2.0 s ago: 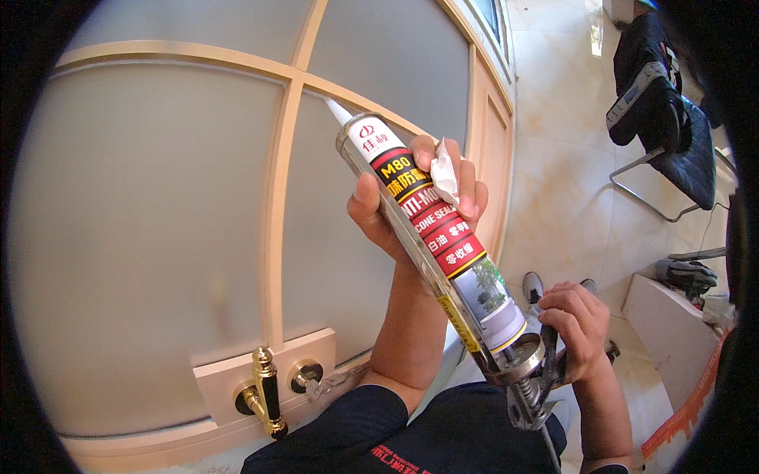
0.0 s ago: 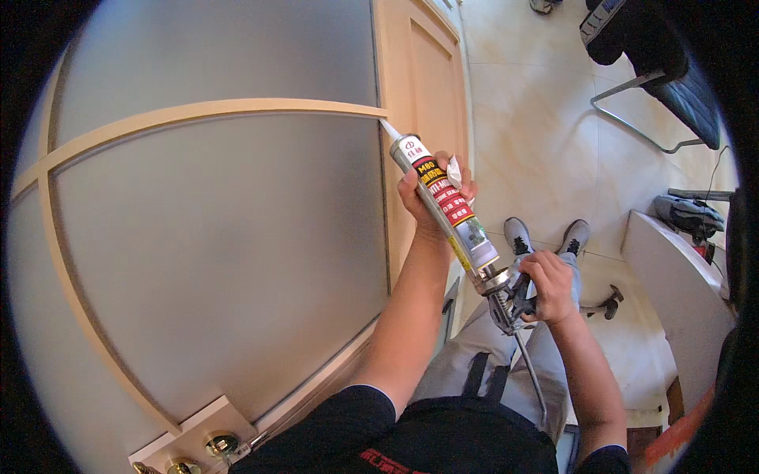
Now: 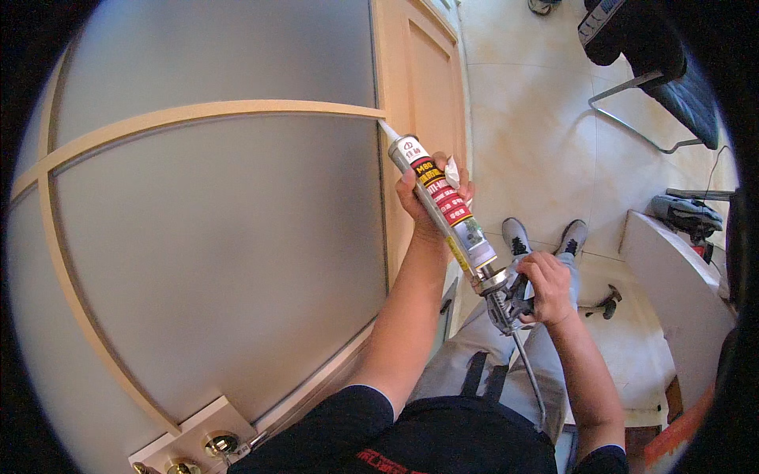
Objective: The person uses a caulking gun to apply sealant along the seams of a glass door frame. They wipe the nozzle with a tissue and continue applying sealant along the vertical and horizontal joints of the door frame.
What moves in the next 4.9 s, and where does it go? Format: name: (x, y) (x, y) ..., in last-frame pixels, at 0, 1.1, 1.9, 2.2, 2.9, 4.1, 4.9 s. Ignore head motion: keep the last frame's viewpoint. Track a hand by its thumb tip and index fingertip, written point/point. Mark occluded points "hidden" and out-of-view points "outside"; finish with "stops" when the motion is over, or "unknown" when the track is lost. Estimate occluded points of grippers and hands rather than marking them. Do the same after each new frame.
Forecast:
caulking gun with sealant tube: (459, 228) (518, 139) hidden hidden hidden outside (492, 47)
crumpled white tissue: (452, 173) (477, 168) hidden hidden hidden outside (446, 61)
left hand: (402, 172)/(440, 169) (424, 117)/(453, 130) unknown
right hand: (511, 308)/(523, 271) (608, 191)/(591, 216) unknown

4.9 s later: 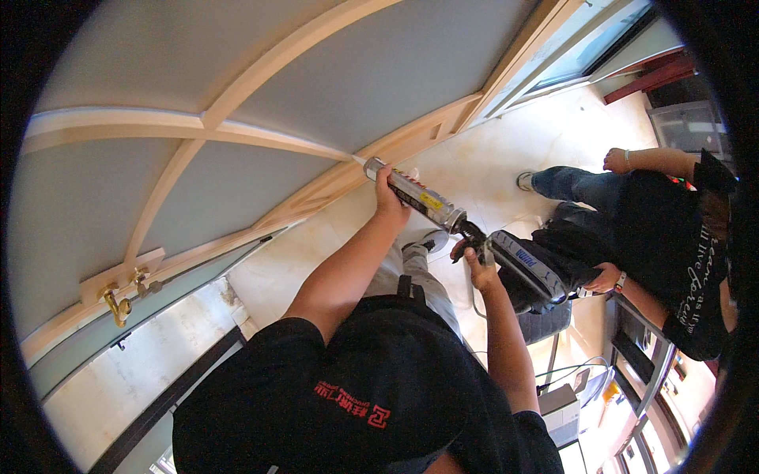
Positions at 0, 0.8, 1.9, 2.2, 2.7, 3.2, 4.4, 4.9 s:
caulking gun with sealant tube: (429, 206) (434, 154) (544, 301) (552, 357) (468, 352) (400, 371) (711, 207) hidden
crumpled white tissue: (412, 175) (407, 172) (542, 255) (448, 367) (371, 308) hidden (618, 169) (661, 127)
left hand: (386, 165)/(400, 172) (380, 136)/(400, 145) (440, 223)/(501, 194) (349, 263)/(527, 212) (243, 147)/(382, 136) (215, 169)/(359, 155) outside/(659, 49) unknown
right hand: (466, 250)/(458, 250) (491, 167)/(474, 196) (567, 399)/(547, 349) outside/(593, 399) outside/(597, 446) outside unknown

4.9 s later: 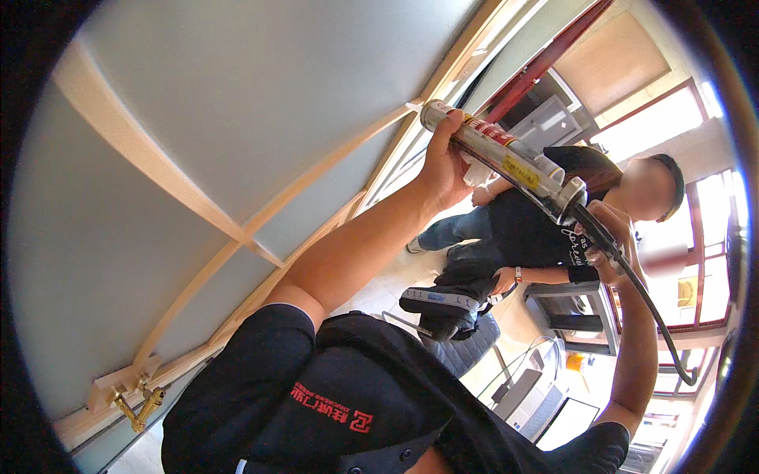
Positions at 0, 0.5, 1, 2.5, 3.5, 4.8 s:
caulking gun with sealant tube: (519, 168) (518, 158) (536, 121) (431, 227) (422, 223) (334, 309)
crumpled white tissue: (477, 173) (476, 163) (479, 144) (411, 220) (405, 219) (316, 320)
left hand: (454, 110)/(485, 124) (463, 103)/(489, 119) (457, 77)/(494, 110) (439, 185)/(417, 182) (441, 191)/(411, 180) (336, 287)/(311, 271)
right hand: (587, 258)/(592, 230) (573, 248)/(578, 207) (647, 192)/(616, 221) (443, 294)/(419, 283) (428, 282)/(408, 287) (376, 351)/(343, 364)

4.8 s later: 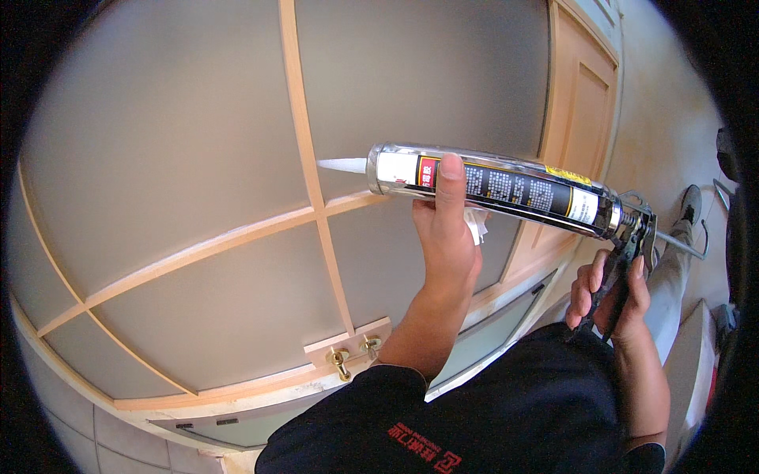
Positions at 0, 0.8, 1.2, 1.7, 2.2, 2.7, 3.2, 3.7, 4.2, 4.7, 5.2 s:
caulking gun with sealant tube: (516, 193) (521, 188) (556, 165) (558, 236) (543, 310) (541, 325) (654, 287) (635, 323) (677, 346) (652, 325) (544, 355)
crumpled white tissue: (476, 224) (490, 235) (524, 219) (519, 269) (473, 354) (436, 346) (407, 339) (420, 323) (407, 291) (417, 297) hidden
left hand: (442, 165)/(453, 158) (444, 171)/(469, 175) (480, 156)/(494, 161) (505, 224)/(507, 211) (458, 334)/(496, 293) (487, 341)/(505, 308) (377, 338)/(395, 311) (395, 316)/(407, 296) (376, 288)/(397, 270) (386, 288)/(409, 278) (436, 348)/(476, 324)
right hand: (647, 252)/(597, 286) (670, 215)/(617, 212) (692, 171)/(646, 190) (663, 285)/(623, 297) (625, 359)/(638, 318) (602, 375)/(597, 348) (655, 428)/(651, 398) (634, 465)/(634, 432) unknown

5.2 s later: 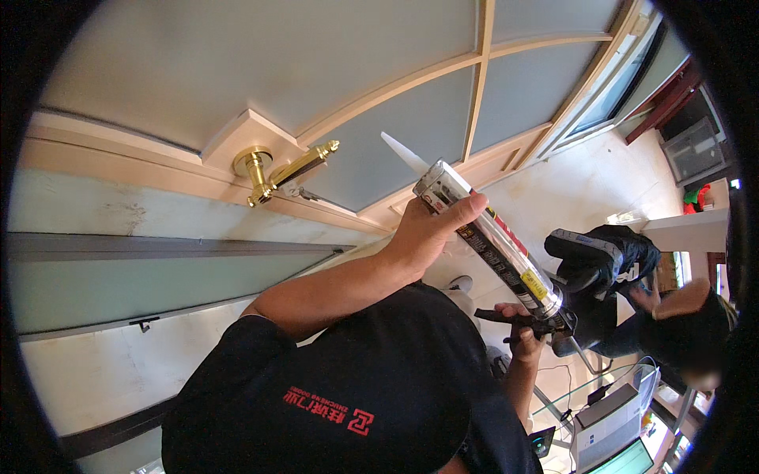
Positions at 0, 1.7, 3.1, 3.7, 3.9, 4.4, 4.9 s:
caulking gun with sealant tube: (500, 255) (469, 225) (489, 197) (487, 194) (486, 193) (474, 195) (432, 219)
crumpled white tissue: hidden (450, 219) (458, 167) (458, 167) (457, 166) (441, 175) (400, 215)
left hand: (479, 199)/(474, 205) (469, 175)/(463, 183) (497, 134)/(486, 123) (499, 141)/(484, 121) (496, 141)/(479, 119) (473, 139)/(465, 128) (409, 171)/(408, 159)
right hand: (525, 336)/(515, 308) (471, 302)/(448, 290) (489, 270)/(457, 254) (486, 265)/(456, 254) (489, 263)/(459, 255) (487, 266)/(453, 263) (469, 285)/(431, 290)

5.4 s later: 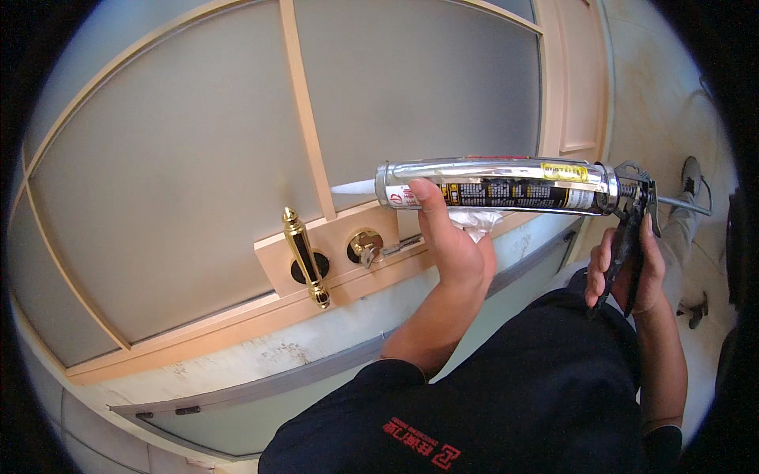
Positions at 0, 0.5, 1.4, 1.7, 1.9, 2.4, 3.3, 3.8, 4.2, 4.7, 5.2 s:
caulking gun with sealant tube: (516, 186) (515, 193) (533, 125) (613, 92) (670, 62) outside (197, 237) (197, 284) (190, 275) (134, 193) (109, 74)
crumpled white tissue: (476, 223) (471, 238) (466, 191) (474, 214) (406, 271) (214, 304) (232, 296) (236, 308) (234, 305) (197, 238) (193, 122)
left hand: (407, 190)/(442, 157) (404, 205)/(438, 172) (398, 161)/(443, 112) (333, 162)/(460, 50) (267, 146)/(388, 54) (181, 242)/(163, 211) (224, 258)/(190, 233) (227, 278)/(187, 230) (230, 274)/(181, 227) (190, 201)/(138, 154) (183, 107)/(133, 50)
right hand: (652, 211)/(607, 264) (681, 210)/(612, 223) (683, 149)/(660, 142) unknown

